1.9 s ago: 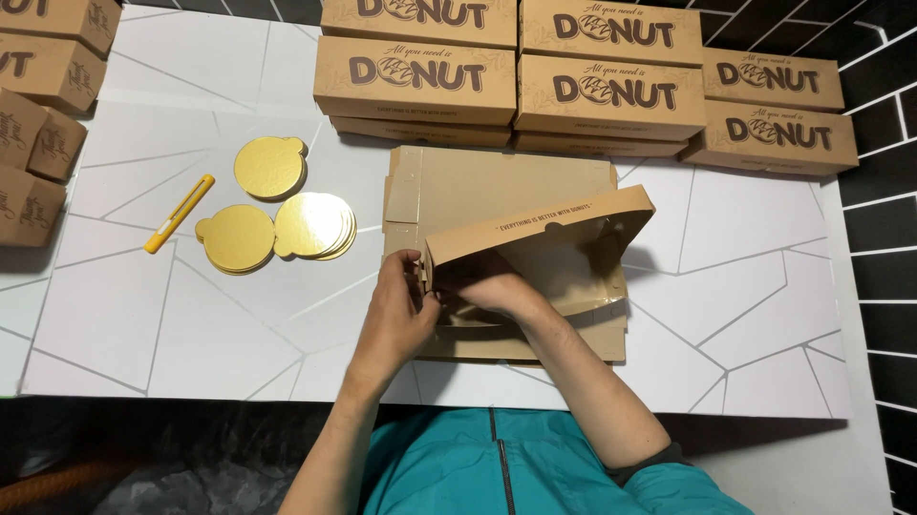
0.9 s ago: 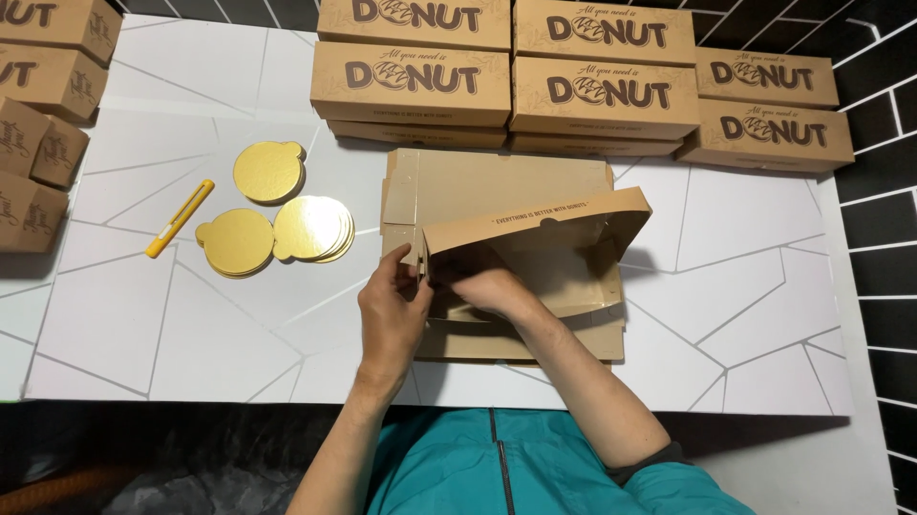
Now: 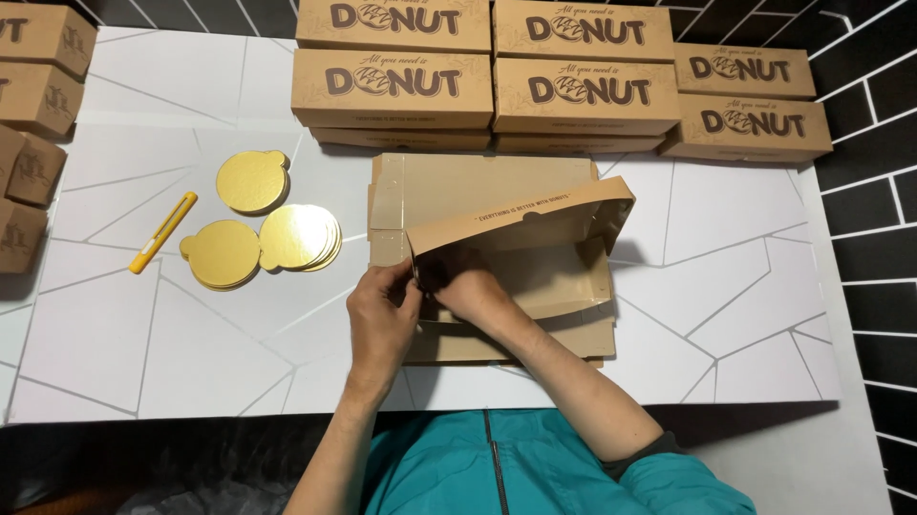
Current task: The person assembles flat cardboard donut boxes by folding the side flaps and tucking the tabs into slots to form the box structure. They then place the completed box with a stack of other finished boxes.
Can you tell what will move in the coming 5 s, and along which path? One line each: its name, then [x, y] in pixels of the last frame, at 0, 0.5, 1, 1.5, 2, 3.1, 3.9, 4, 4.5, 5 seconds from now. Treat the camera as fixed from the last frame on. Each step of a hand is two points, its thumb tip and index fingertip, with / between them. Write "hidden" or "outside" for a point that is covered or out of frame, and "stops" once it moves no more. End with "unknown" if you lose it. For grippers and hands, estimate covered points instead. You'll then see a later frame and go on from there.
brown cardboard donut box: [516, 257] [498, 250] [497, 243] [479, 241] [479, 236] [475, 266] [477, 263] [477, 265] [479, 272] [476, 273]
left hand: [412, 283]/[409, 264] [403, 277]/[394, 253] [497, 278]/[499, 260] [583, 240]/[570, 220] [578, 220]/[562, 223] [565, 274]/[539, 284] [588, 269]/[557, 286] [589, 275]/[554, 292] [596, 271]/[550, 288] [587, 273]/[546, 292]
right hand: [398, 279]/[425, 272] [482, 266]/[498, 275] [582, 241]/[598, 247] [582, 261]/[590, 225] [583, 272]/[599, 217] [582, 261]/[583, 266] [585, 269]/[582, 273] [588, 271]/[585, 274] [589, 279]/[584, 261] [588, 270]/[584, 261]

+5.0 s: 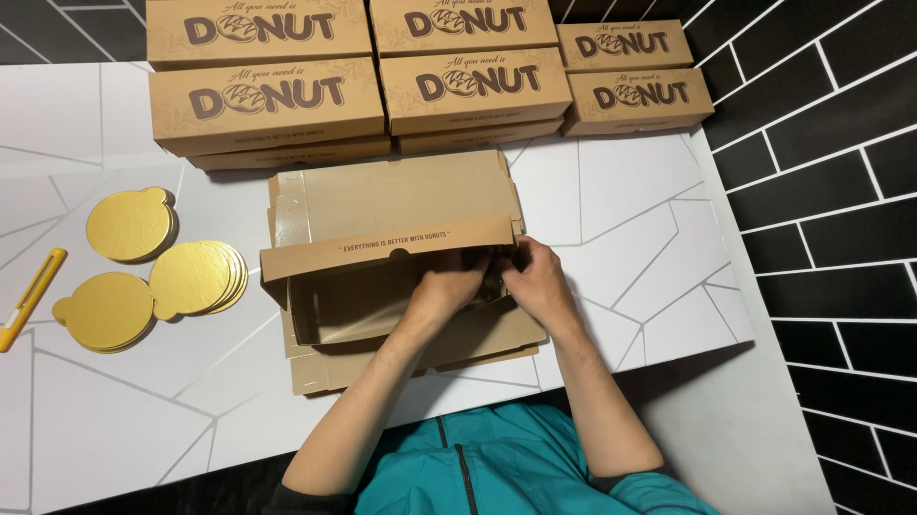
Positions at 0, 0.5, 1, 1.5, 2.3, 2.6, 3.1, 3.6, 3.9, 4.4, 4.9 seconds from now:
left hand: [499, 267]/[467, 289] [492, 253]/[474, 257] [440, 277]/[462, 241] [500, 259]/[479, 260] [492, 247]/[467, 280] [489, 287]/[468, 303] [494, 268]/[476, 273] [491, 268]/[473, 270] [495, 272]/[476, 282] [492, 259]/[462, 290] [486, 278]/[468, 292]

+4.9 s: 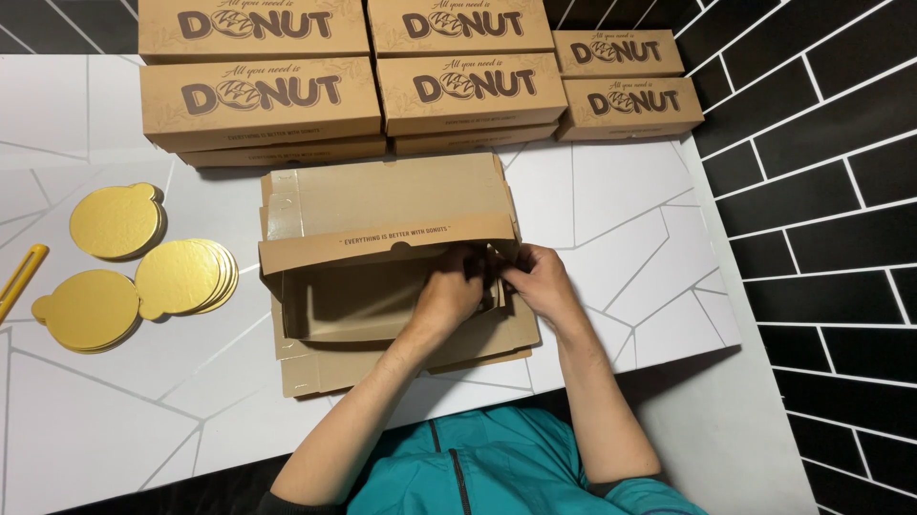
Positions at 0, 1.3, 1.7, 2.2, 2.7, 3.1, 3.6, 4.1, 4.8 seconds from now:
left hand: [482, 280]/[463, 295] [479, 285]/[462, 296] [480, 277]/[457, 294] [485, 283]/[466, 297] [482, 287]/[468, 296] [484, 286]/[464, 296] [488, 268]/[474, 273] stops

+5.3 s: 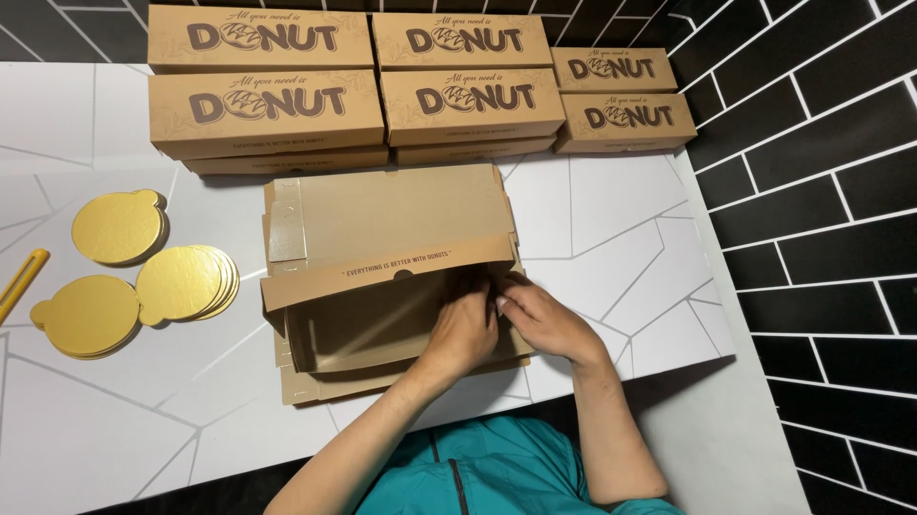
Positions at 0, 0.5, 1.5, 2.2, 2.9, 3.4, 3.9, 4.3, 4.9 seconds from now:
brown cardboard donut box: [393, 303] [389, 298] [390, 295] [386, 288] [392, 294] [392, 295] [395, 298] [395, 288] [398, 283]
left hand: [494, 305]/[493, 295] [491, 289]/[477, 292] [486, 301]/[480, 304] [376, 298]/[400, 284] [274, 298]/[271, 261] [283, 309]/[292, 277] [304, 358]/[292, 276] [307, 333]/[297, 289] [310, 334]/[298, 283]
right hand: [500, 295]/[500, 318] [505, 300]/[502, 315] [505, 301]/[503, 316] [493, 285]/[487, 242] [490, 284]/[484, 241] [490, 290]/[487, 247] [508, 321]/[489, 250] [506, 315]/[494, 248] [507, 303]/[497, 251]

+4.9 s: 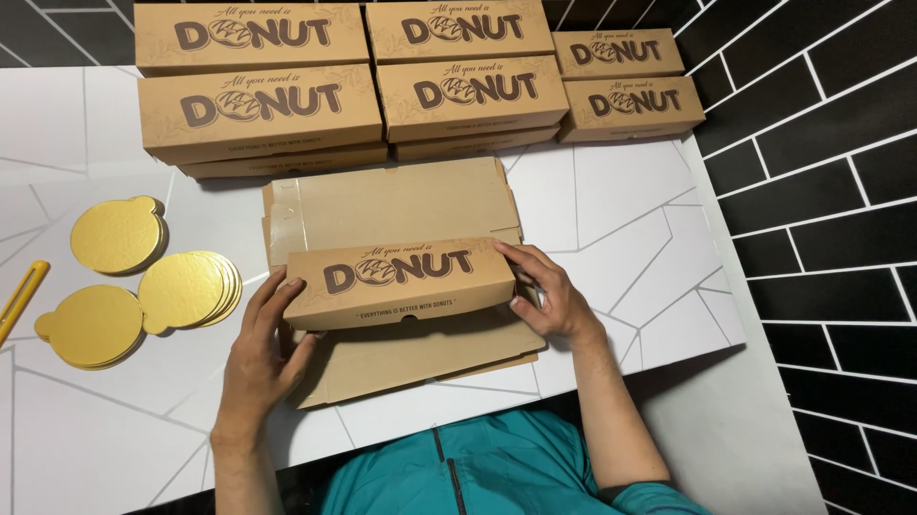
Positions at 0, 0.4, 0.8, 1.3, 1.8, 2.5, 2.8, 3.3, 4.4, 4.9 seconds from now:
brown cardboard donut box: [398, 280] [398, 277] [398, 273] [399, 275] [402, 272] [397, 275] [398, 271] [402, 268] [403, 264] [395, 227]
left hand: [312, 334]/[297, 283] [308, 330]/[299, 284] [305, 327]/[300, 284] [305, 328]/[301, 284] [336, 324]/[332, 281] [338, 317]/[329, 281] [337, 308]/[336, 284] [358, 294]/[350, 260] [340, 320]/[312, 258] [323, 287]/[292, 250]
right hand: [511, 298]/[499, 245] [495, 304]/[497, 256] [506, 290]/[503, 251] [516, 295]/[504, 264] [517, 295]/[507, 266] [505, 305]/[499, 277] [490, 302]/[496, 273] [449, 284]/[454, 240] [478, 292]/[477, 235] [496, 245]/[507, 195]

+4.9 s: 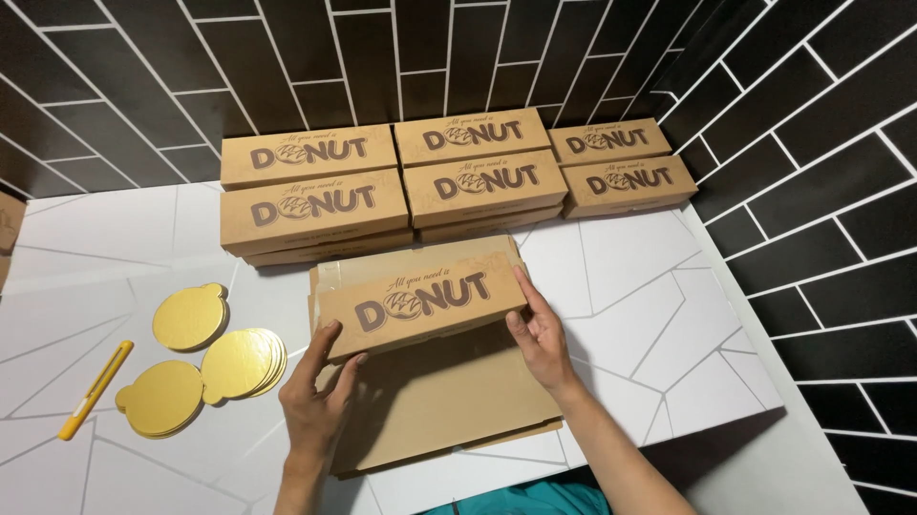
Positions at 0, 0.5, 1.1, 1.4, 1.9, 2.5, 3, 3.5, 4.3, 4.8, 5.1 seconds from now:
brown cardboard donut box: [421, 303] [457, 259] [610, 101] [636, 119] [616, 137] [616, 127] stops
left hand: [359, 359]/[334, 327] [361, 356]/[352, 328] [376, 361]/[381, 347] [376, 359]/[380, 346] [376, 360]/[381, 347] [377, 360]/[381, 348] [377, 360]/[381, 348] [380, 360]/[383, 348] [386, 363]/[361, 327] [388, 370]/[363, 331] [356, 315]/[351, 257]
right hand: [510, 315]/[518, 271] [552, 259]/[553, 231] [692, 122]/[688, 114] [726, 129]/[715, 135] [687, 132]/[688, 133] [588, 168]/[614, 135] [595, 158]/[626, 122] [604, 199]/[629, 182] [478, 346]/[476, 319] [465, 274]/[463, 248] [463, 273]/[463, 248]

